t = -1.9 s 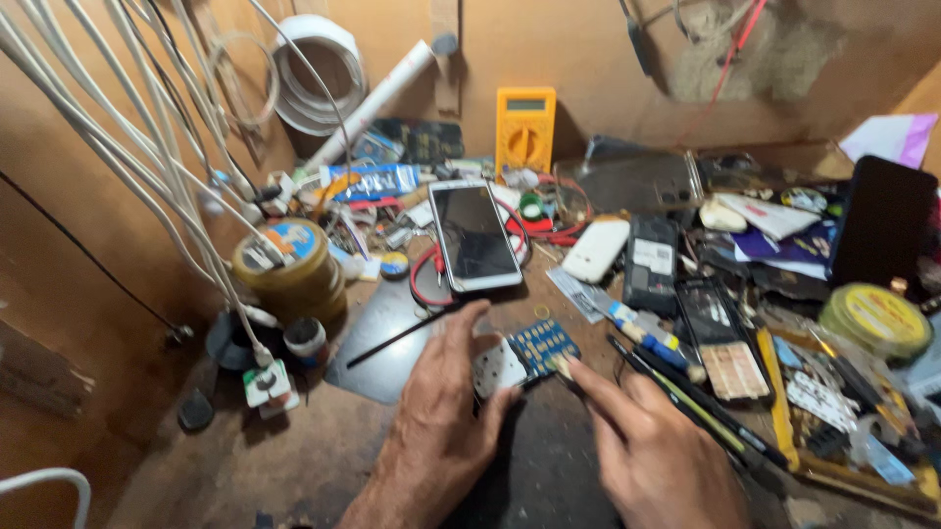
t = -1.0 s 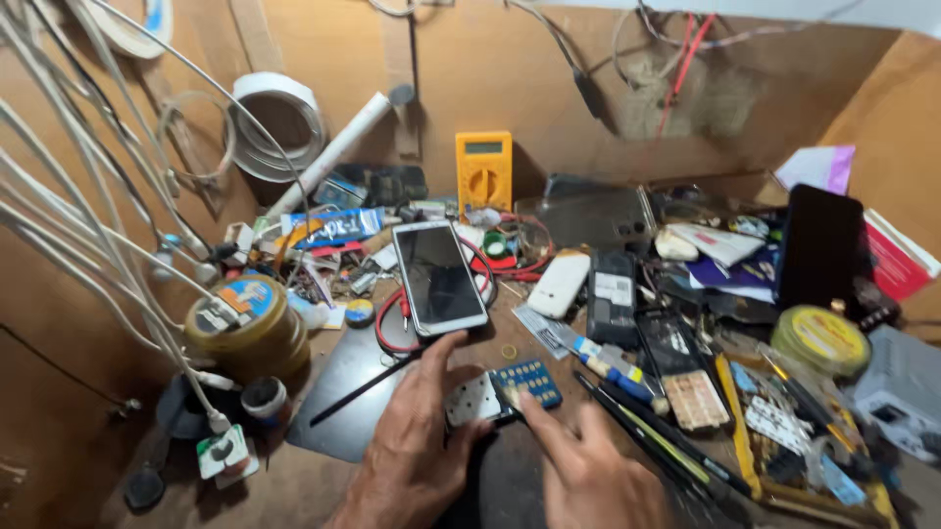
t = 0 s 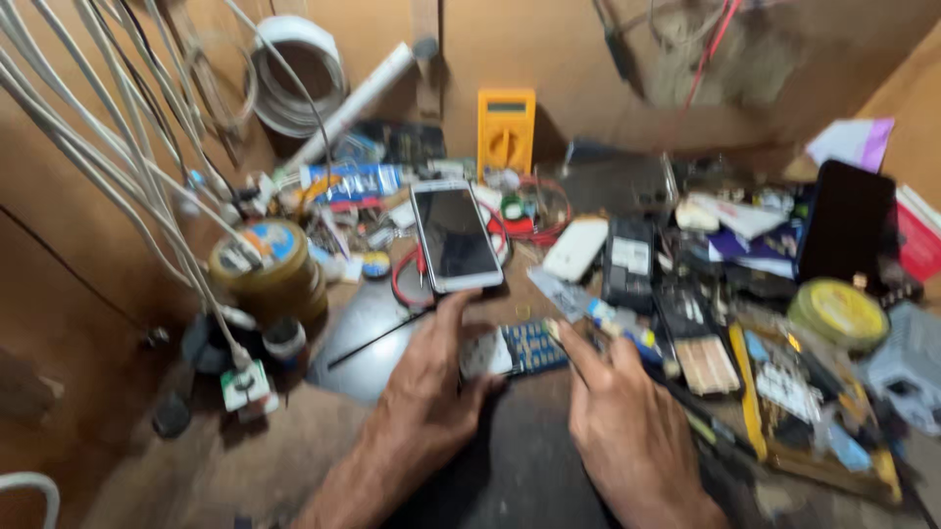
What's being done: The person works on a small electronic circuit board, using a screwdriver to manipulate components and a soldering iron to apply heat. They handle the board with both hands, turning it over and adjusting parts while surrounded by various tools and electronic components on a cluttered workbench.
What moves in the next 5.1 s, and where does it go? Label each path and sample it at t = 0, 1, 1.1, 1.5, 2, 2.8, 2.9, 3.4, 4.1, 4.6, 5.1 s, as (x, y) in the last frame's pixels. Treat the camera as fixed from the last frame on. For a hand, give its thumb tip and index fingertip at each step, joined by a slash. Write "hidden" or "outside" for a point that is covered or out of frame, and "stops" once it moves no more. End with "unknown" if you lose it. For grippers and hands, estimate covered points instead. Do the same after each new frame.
blue phone circuit board with screen: (510, 350) (514, 345) (510, 339) (511, 322) (513, 326) (533, 331) (538, 335) (527, 324) (510, 353) (516, 351) (492, 327)
white keypad dome sheet: (484, 356) (488, 349) (485, 344) (487, 327) (488, 331) (504, 332) (511, 334) (509, 298) (499, 328) (546, 305) (557, 321)
green and white toothbrush: (585, 370) (585, 353) (579, 338) hidden hidden hidden hidden (686, 361) stops
left hand: (496, 379)/(475, 291) (500, 374)/(478, 294) (497, 371)/(479, 286) (500, 346)/(486, 273) (502, 353)/(480, 272) (513, 364)/(483, 257) (519, 372)/(487, 258) (488, 322)/(489, 286) (475, 316)/(487, 308) (461, 308)/(486, 311) (480, 328)/(478, 297)
right hand: (580, 376)/(562, 325) (574, 351)/(566, 320) (572, 345)/(560, 310) (560, 356)/(548, 318) (543, 340)/(527, 296) (600, 323)/(617, 274) (565, 312)/(576, 277) (562, 322)/(553, 314) (515, 318)/(525, 314) (552, 299)/(556, 295) (578, 320)/(579, 312)

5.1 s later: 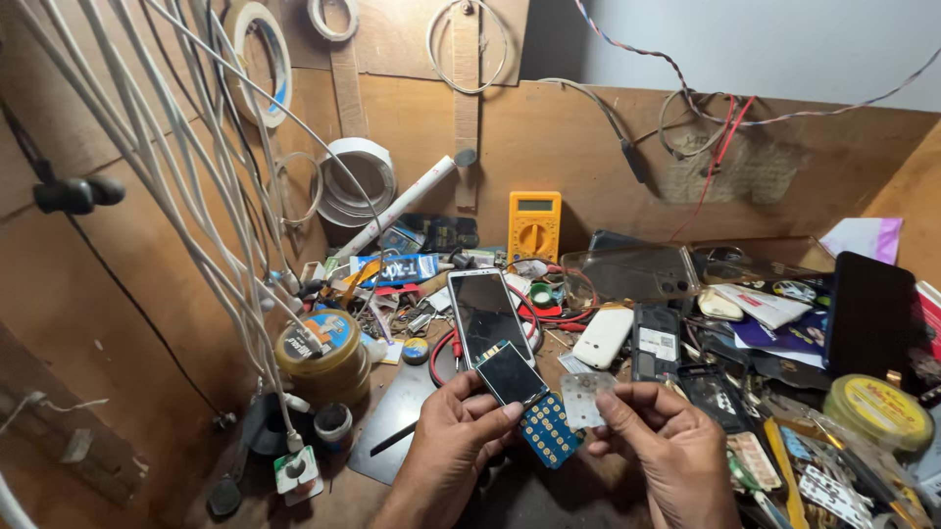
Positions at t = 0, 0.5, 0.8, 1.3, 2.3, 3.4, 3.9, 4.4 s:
white keypad dome sheet: (588, 400) (552, 431) (545, 437) (544, 436) (541, 437) (549, 427) (546, 426) (550, 436)
left hand: (519, 405)/(515, 375) (504, 402)/(510, 370) (500, 403)/(506, 373) (520, 440)/(512, 365) (517, 435)/(507, 373) (529, 429)/(521, 378) (541, 417)/(542, 420) (546, 424)/(549, 425)
right hand: (609, 400)/(609, 392) (569, 423)/(571, 424) (563, 430)/(567, 428) (561, 432)/(565, 429) (559, 433)/(561, 431) (569, 424)/(564, 424) (566, 427)/(559, 429) (564, 421)/(556, 430)

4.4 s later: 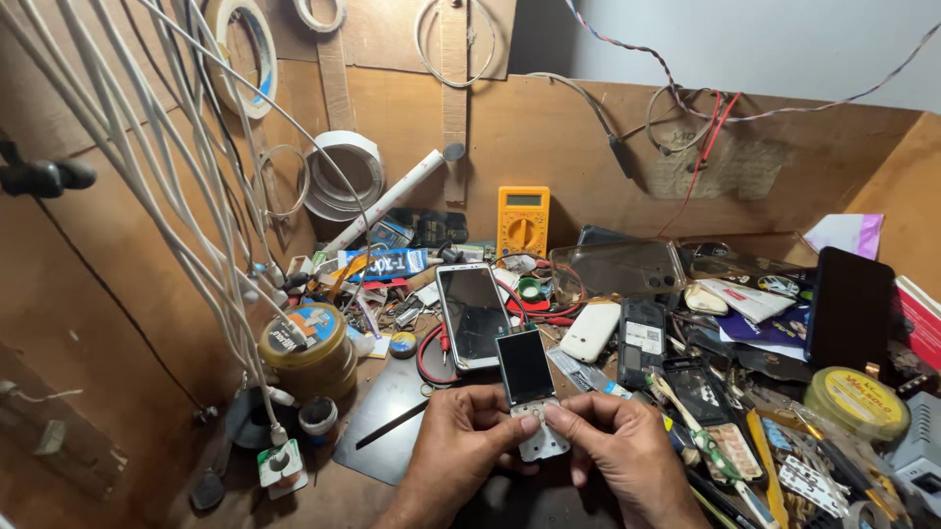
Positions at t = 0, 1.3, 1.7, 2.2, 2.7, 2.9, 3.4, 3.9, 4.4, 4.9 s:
white keypad dome sheet: (540, 429) (533, 426) (540, 425) (536, 415) stops
left hand: (535, 417)/(538, 418) (529, 418)/(528, 429) (532, 417)/(531, 421) (526, 408)/(529, 406) (531, 411)/(530, 410) (527, 403)/(521, 406) (533, 417)/(534, 421) (531, 413)/(531, 407) stops

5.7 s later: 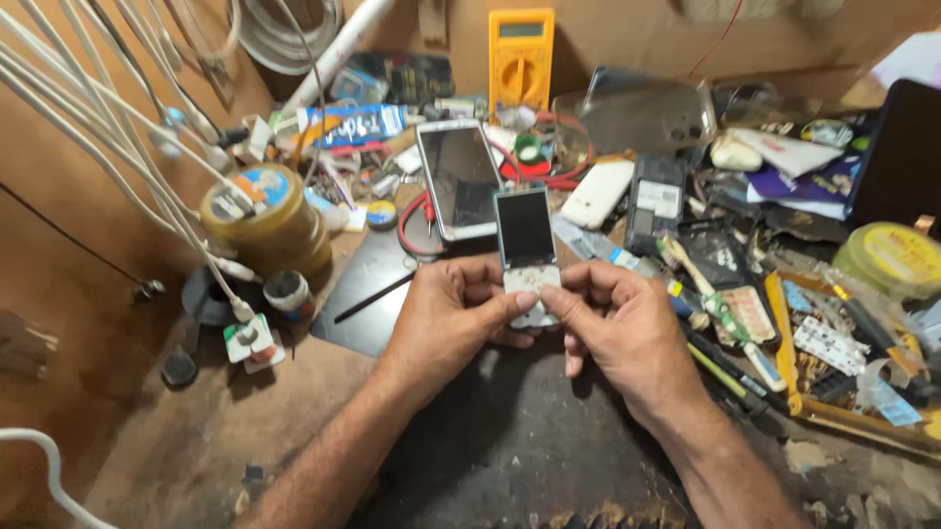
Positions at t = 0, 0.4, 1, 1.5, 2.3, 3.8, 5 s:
blue phone circuit board with screen: (528, 260) (535, 189) (537, 196) (513, 198) (538, 255) (546, 251) (547, 252)
white keypad dome sheet: (532, 294) (536, 225) (542, 231) hidden hidden hidden hidden
left hand: (528, 294)/(534, 290) (531, 226)/(531, 228) (534, 229)/(526, 222) (512, 195)/(531, 178) (533, 235)/(543, 216) stops
right hand: (546, 293)/(544, 298) (553, 219)/(546, 231) (557, 224)/(549, 226) (526, 257)/(536, 222) (556, 232)/(559, 230) (571, 225)/(566, 200) (576, 227)/(571, 212)

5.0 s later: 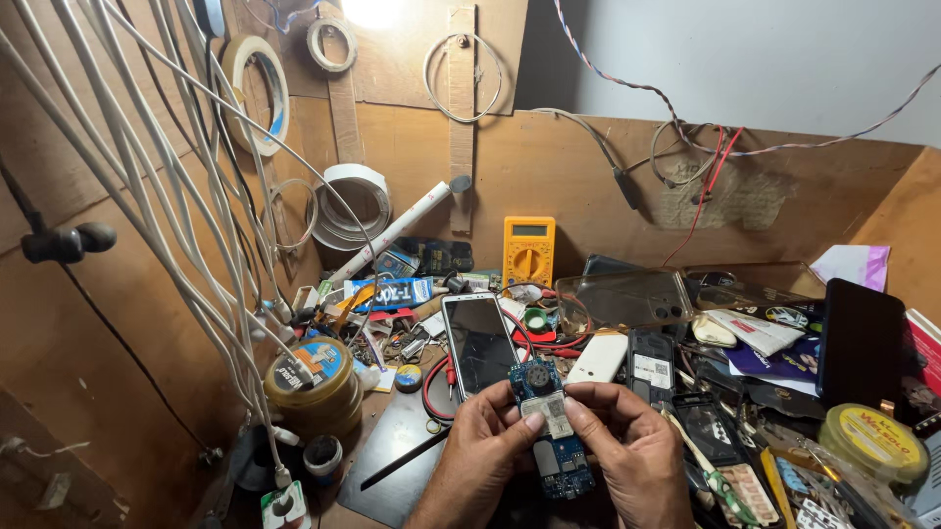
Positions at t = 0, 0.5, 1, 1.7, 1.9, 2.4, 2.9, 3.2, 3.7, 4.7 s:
blue phone circuit board with screen: (551, 429) (552, 429) (553, 431) (544, 440) (547, 443) (562, 446) stops
left hand: (543, 416)/(552, 395) (543, 412)/(551, 395) (546, 415)/(552, 396) (536, 425)/(542, 397) (535, 422)/(543, 400) (551, 427)/(555, 401) (554, 421)/(558, 410) (554, 424)/(557, 406) (558, 432)/(558, 411) (552, 437)/(544, 402)
right hand: (575, 407)/(571, 392) (568, 409)/(569, 398) (568, 407)/(566, 394) (591, 412)/(596, 402) (755, 431)/(769, 420) outside (869, 482)/(882, 468) (605, 432)/(604, 428) (571, 421)/(577, 419) (575, 435)/(582, 432)

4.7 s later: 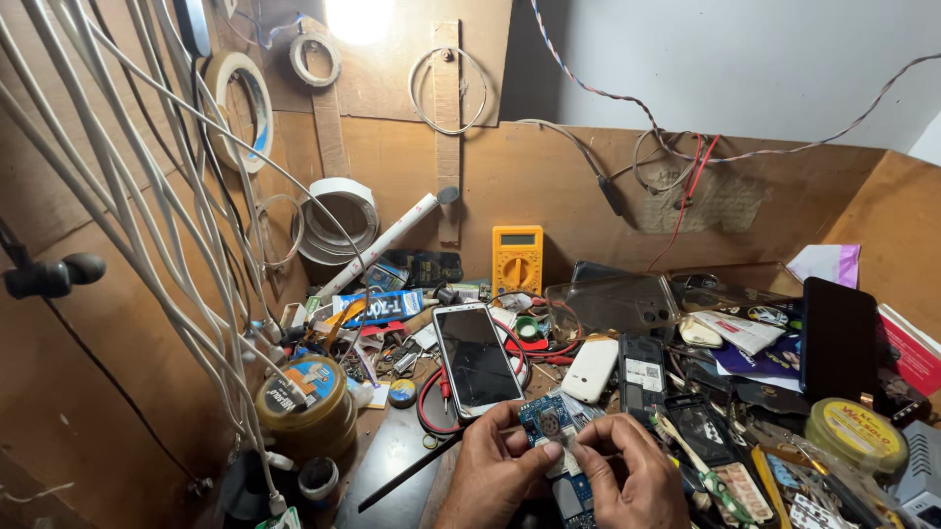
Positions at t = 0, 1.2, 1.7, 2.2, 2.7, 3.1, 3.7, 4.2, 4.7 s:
blue phone circuit board with screen: (563, 458) (531, 472) (530, 488) (524, 487) (529, 479) (537, 478) (532, 481) stops
green and white toothbrush: (706, 476) (706, 476) (706, 476) (706, 476) (706, 476) (687, 455) hidden hidden (701, 467)
blue-handled screwdriver: (671, 475) (671, 475) (671, 475) (671, 475) (671, 475) (671, 475) (654, 465) (648, 464) (633, 505)
left hand: (555, 447)/(545, 411) (519, 444)/(507, 430) (522, 472)/(490, 437) (508, 476)/(482, 431) (548, 524)/(507, 445) (562, 511)/(511, 447) (542, 508)/(525, 458) (526, 507)/(533, 472) (538, 511)/(523, 466)
right hand: (577, 443)/(584, 440) (614, 425)/(612, 421) (582, 442)/(567, 423) (596, 453)/(568, 411) (639, 426)/(637, 411) (690, 439)/(699, 434) (631, 459)/(650, 459) (609, 452)/(601, 415) (611, 501)/(607, 471)

